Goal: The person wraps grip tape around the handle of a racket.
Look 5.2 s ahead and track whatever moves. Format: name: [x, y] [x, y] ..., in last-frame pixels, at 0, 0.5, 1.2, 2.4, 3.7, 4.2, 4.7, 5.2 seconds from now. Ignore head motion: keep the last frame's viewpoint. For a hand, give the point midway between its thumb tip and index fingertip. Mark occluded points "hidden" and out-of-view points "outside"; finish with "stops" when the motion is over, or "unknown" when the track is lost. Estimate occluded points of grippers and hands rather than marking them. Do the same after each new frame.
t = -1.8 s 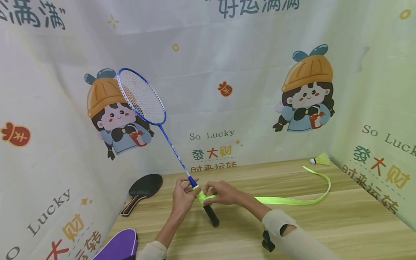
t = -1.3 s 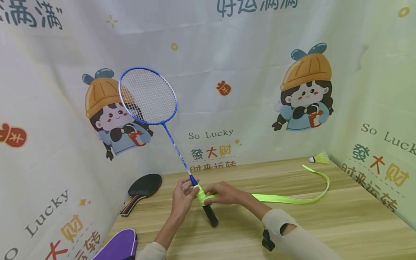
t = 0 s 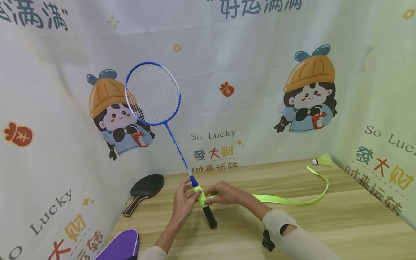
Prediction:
blue badminton racket: [172, 137] [167, 144] [165, 144] [165, 145] [168, 144] [167, 143] [170, 140] [172, 141]
neon green grip tape: [270, 199] [266, 197] [265, 199] [262, 199] [260, 199] stops

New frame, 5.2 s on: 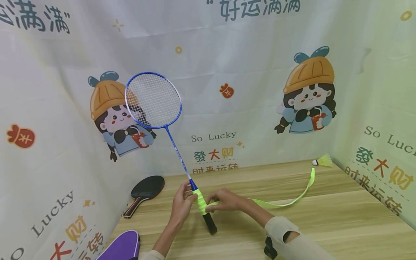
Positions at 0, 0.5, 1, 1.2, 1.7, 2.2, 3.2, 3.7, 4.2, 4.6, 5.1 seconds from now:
blue badminton racket: [173, 142] [177, 141] [168, 143] [169, 144] [165, 147] [170, 144] [178, 142] [178, 140] [172, 141] [169, 141] [167, 143]

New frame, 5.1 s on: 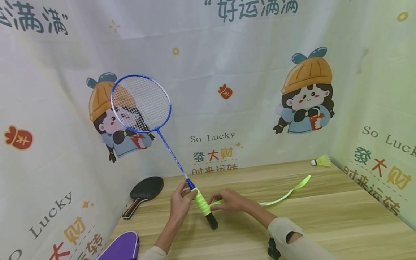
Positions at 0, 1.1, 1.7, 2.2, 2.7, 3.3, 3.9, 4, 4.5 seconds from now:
neon green grip tape: [261, 204] [214, 203] stops

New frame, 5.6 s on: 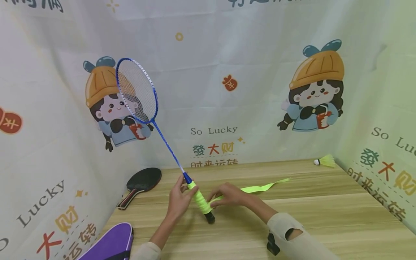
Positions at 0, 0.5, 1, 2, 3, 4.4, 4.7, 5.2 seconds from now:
neon green grip tape: [209, 204] [207, 203] [206, 204] [203, 205] [202, 205] stops

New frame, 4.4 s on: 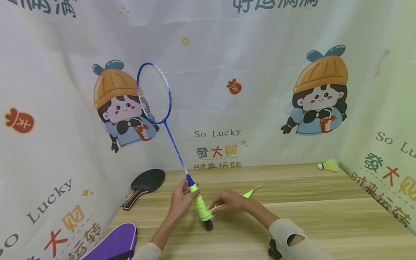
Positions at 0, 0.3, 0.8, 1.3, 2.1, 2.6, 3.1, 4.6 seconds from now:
blue badminton racket: [172, 138] [168, 138] [170, 135] [173, 138] [180, 134] [182, 132] [183, 131] [176, 134]

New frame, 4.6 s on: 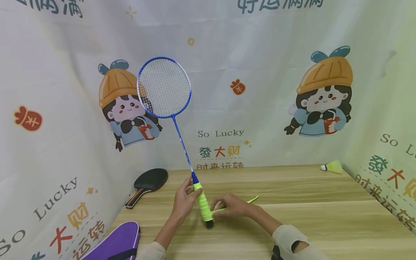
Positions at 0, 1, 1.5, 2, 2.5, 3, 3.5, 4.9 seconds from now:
blue badminton racket: [179, 134] [173, 136] [173, 137] [173, 138] [174, 137] [180, 134] [179, 132] [167, 138]

